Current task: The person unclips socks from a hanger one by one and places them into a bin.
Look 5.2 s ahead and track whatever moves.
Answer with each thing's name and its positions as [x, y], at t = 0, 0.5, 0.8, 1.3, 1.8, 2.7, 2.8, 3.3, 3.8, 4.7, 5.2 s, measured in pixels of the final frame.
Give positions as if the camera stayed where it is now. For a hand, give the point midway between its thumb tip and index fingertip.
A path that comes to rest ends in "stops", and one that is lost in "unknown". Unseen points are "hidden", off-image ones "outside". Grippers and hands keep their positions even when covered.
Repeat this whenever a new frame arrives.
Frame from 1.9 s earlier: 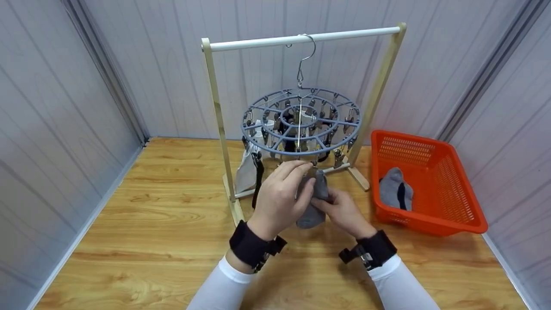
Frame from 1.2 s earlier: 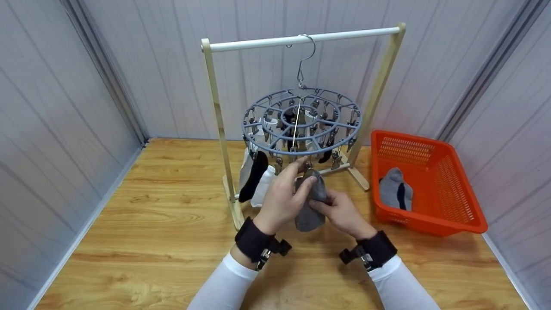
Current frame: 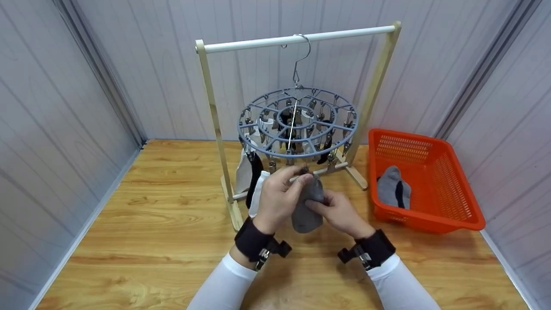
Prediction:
gray sock: [308, 204] [309, 205] [308, 205] [310, 206] [311, 207] [311, 206] [311, 206] [313, 202] [326, 195] [381, 178] [398, 174]
left hand: [307, 171] [305, 170] [306, 169] [304, 169] [304, 169] [294, 160] [290, 158] [277, 147] [280, 149] [285, 152] [286, 152]
right hand: [303, 200] [303, 202] [303, 202] [304, 204] [307, 204] [308, 203] [308, 203] [312, 200] [323, 192] [385, 167] [406, 162]

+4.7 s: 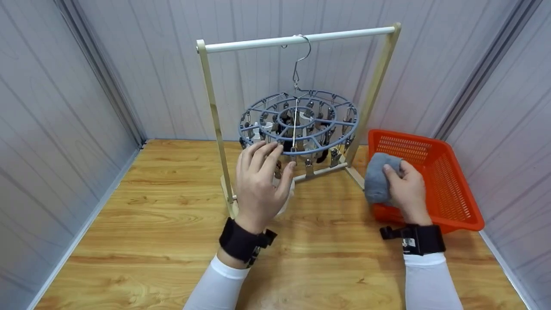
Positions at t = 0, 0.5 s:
gray sock: [381, 178] [398, 174]
right hand: [384, 168] [406, 163]

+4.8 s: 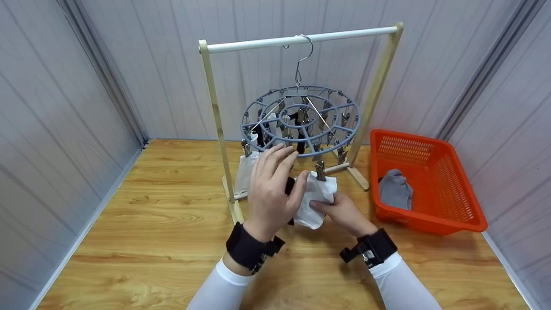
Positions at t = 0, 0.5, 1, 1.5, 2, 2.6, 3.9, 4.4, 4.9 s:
white sock: [314, 200] [316, 201] [317, 204] [315, 205] [313, 206] [311, 206] [311, 207] [310, 212] [311, 213]
left hand: [299, 160] [308, 169] [309, 169] [310, 169] [311, 169] [308, 171] [302, 167] [303, 168] [307, 168]
right hand: [307, 200] [308, 202] [306, 200] [305, 201] [303, 207] [303, 209] stops

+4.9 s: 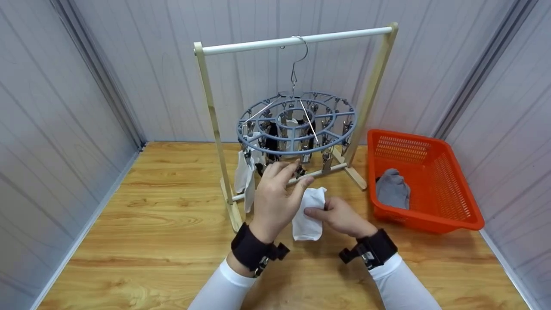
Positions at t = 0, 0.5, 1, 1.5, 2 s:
white sock: [308, 214] [309, 212] [312, 207] [321, 200] [343, 187]
left hand: [304, 169] [297, 164] [276, 150] [278, 153] [284, 157]
right hand: [302, 212] [303, 209] [307, 204] [316, 197] [337, 181]

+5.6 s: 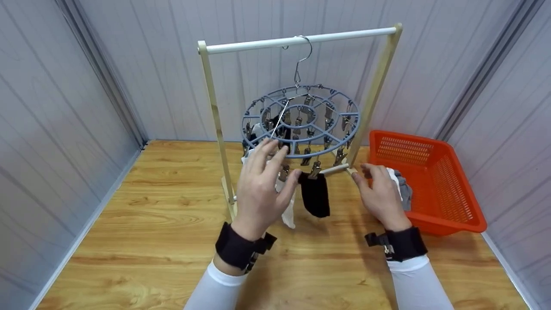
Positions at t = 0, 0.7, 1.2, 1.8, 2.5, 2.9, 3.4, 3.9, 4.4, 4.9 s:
black sock: [315, 195] [315, 195] [321, 190] [320, 196] [317, 202] [316, 205] [314, 208] stops
left hand: [291, 158] [292, 161] [299, 165] [299, 165] [304, 167] [308, 171] [306, 167] stops
right hand: [355, 168] [333, 176] [323, 183] [315, 193] [311, 200] [307, 202] [304, 205] stops

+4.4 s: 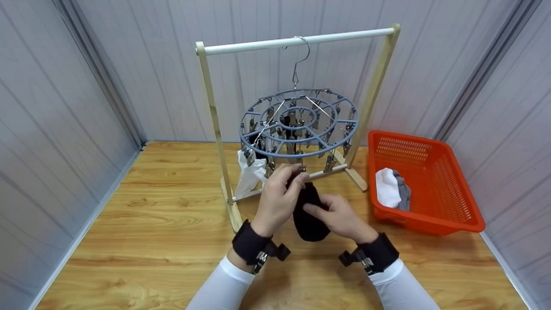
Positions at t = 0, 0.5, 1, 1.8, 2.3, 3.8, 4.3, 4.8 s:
black sock: [310, 211] [309, 211] [310, 212] [314, 212] [320, 209] [320, 207] [323, 206] [339, 197]
left hand: [304, 168] [303, 170] [302, 169] [301, 169] [300, 169] [264, 146] [270, 149] [277, 153]
right hand: [300, 205] [301, 204] [301, 203] [306, 205] [313, 205] [318, 204] [318, 202] [333, 190]

